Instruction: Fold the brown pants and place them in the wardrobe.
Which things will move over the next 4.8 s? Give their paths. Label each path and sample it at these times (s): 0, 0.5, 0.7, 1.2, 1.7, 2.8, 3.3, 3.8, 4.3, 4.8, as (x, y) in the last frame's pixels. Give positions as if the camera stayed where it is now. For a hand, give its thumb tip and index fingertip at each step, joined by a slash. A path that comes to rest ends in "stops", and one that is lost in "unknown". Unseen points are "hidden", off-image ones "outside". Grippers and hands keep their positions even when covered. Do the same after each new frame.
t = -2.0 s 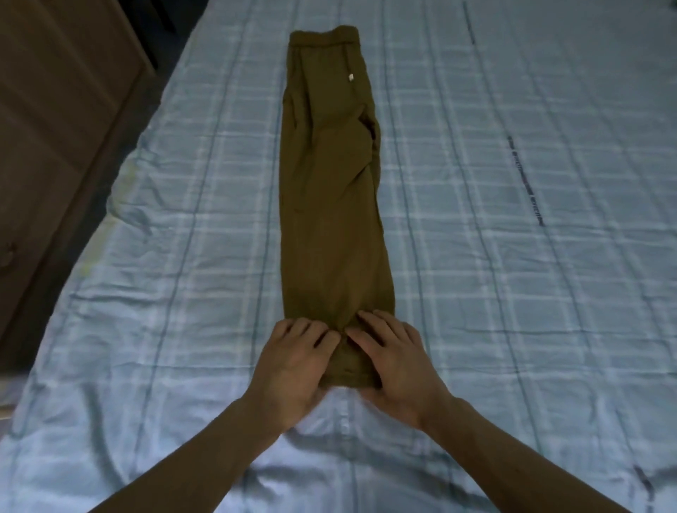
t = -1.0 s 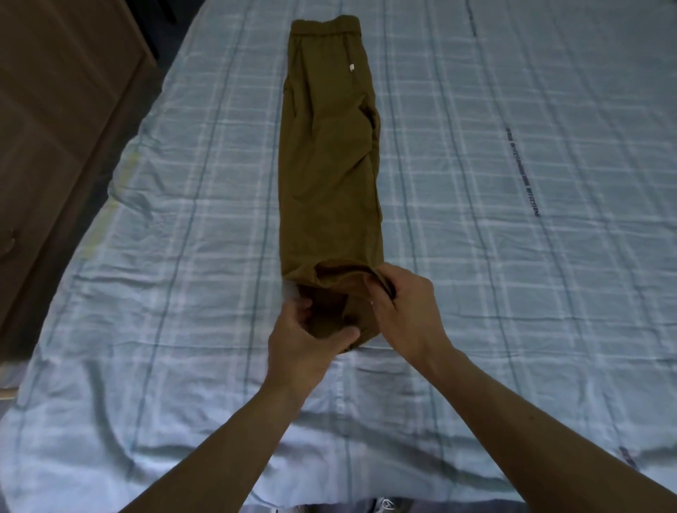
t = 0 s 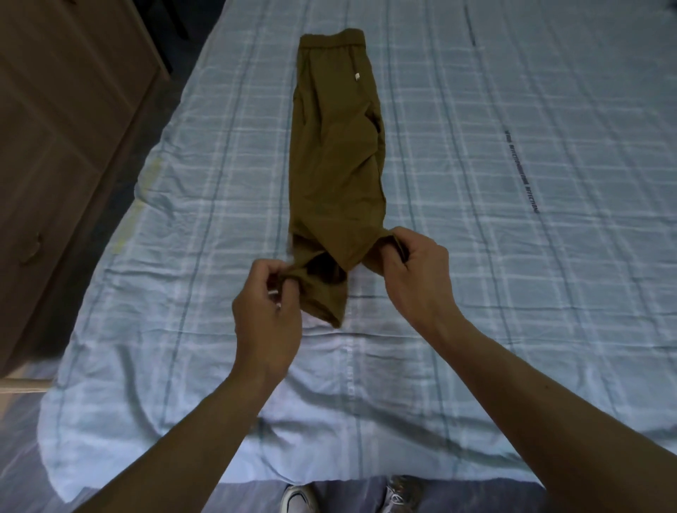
brown pants: (337, 180) (339, 197) (335, 200) (327, 195) (321, 205) (336, 235) (357, 167) (335, 103) (335, 108) (334, 124)
left hand: (288, 278)/(293, 274) (351, 376)/(354, 364) (333, 298)/(313, 295) (291, 270)/(264, 239) (271, 333)/(264, 307) (291, 432)/(302, 424) (299, 263)/(310, 253) (299, 70)/(297, 65) (306, 50)/(304, 46) (326, 87)/(322, 77)
right hand: (390, 243)/(378, 258) (379, 254)/(374, 267) (370, 263)/(367, 277) (363, 295)/(351, 282) (321, 363)/(331, 339) (383, 413)/(374, 416) (415, 255)/(409, 259) (360, 58)/(353, 62) (349, 46)/(348, 58) (331, 88)/(335, 75)

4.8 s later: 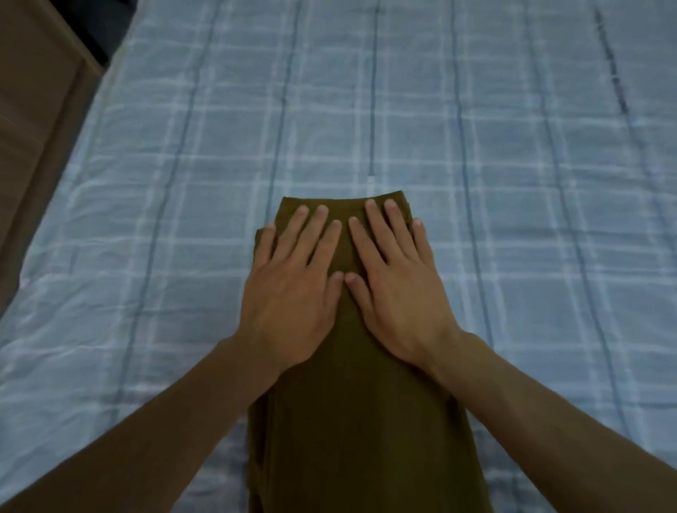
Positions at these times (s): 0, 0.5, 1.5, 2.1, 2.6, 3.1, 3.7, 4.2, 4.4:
brown pants: (358, 365) (372, 458) (377, 505) outside outside outside outside outside outside
left hand: (340, 266)/(329, 221) (365, 362)/(360, 292) outside outside outside outside outside outside outside
right hand: (350, 268)/(359, 220) (364, 354)/(371, 283) outside outside outside outside outside outside outside

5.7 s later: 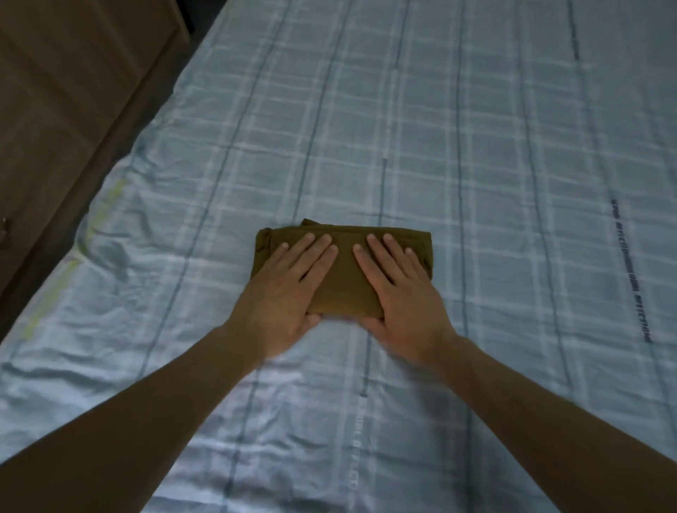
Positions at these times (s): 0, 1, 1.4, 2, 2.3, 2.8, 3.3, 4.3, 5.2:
brown pants: (344, 271) outside hidden hidden hidden hidden hidden outside outside

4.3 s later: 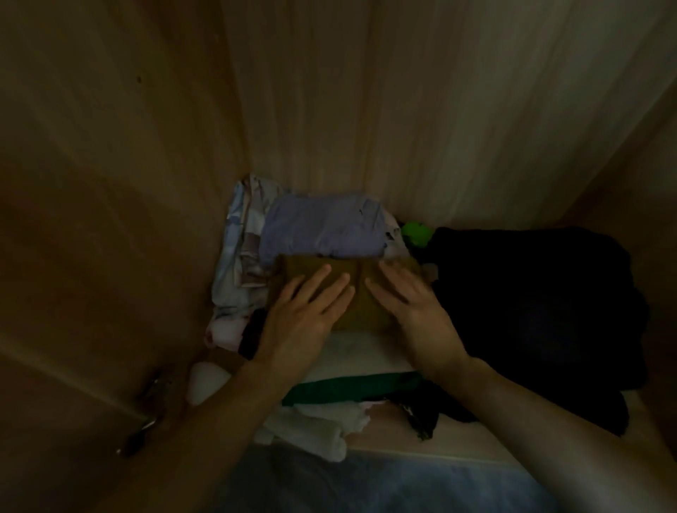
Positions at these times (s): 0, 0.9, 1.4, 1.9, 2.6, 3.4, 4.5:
brown pants: (354, 296) (350, 314) (378, 309) (378, 309) (378, 309) hidden hidden
left hand: (324, 307)/(344, 288) (345, 312)/(330, 278) (405, 189)/(362, 159) unknown
right hand: (392, 311)/(371, 279) (355, 315)/(363, 290) (450, 155)/(438, 131) unknown

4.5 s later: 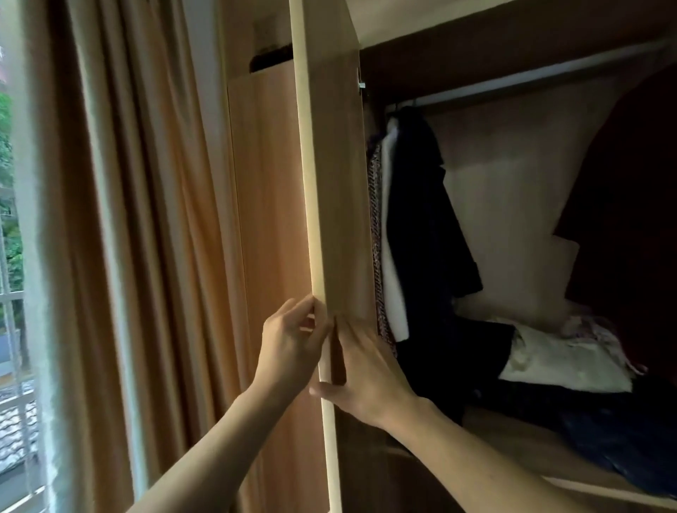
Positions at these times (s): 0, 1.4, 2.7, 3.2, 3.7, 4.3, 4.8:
light wooden wardrobe door, left-hinged: (341, 249) (459, 284) (442, 279) (445, 290) (437, 289) stops
left hand: (330, 317)/(331, 315) (529, 325)/(515, 291) (521, 332)/(523, 288) (514, 327)/(519, 291) (577, 351)/(560, 314) outside outside
right hand: (304, 380)/(329, 313) (526, 382)/(541, 317) (553, 352)/(573, 311) (587, 363)/(607, 325) (642, 368)/(665, 323) outside outside

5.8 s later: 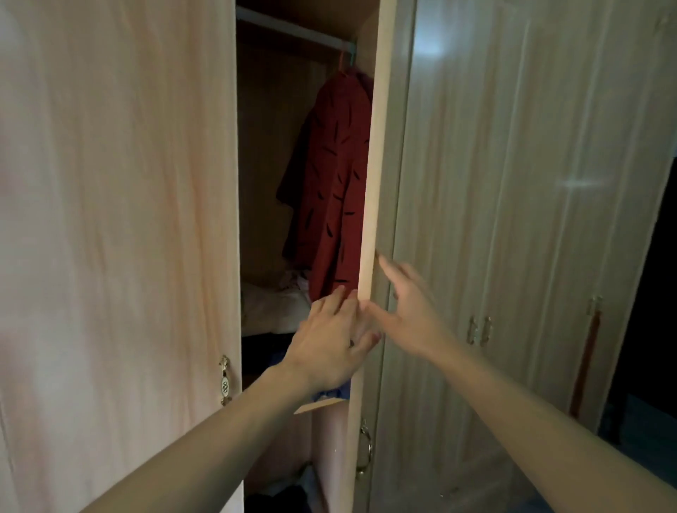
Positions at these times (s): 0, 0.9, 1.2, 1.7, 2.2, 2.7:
light wooden wardrobe door, right-hinged: (379, 254) (320, 249) (318, 244) (318, 245) (316, 238) (316, 238)
left hand: (379, 327)/(358, 286) (253, 313)/(245, 286) (236, 288)/(229, 263) (230, 301)/(228, 265) (201, 316)/(220, 261) (223, 303)/(210, 265)
right hand: (362, 300)/(379, 247) (265, 275)/(291, 232) (251, 271)/(277, 223) (246, 280)/(266, 225) (246, 279)/(266, 225) (256, 311)/(268, 263)

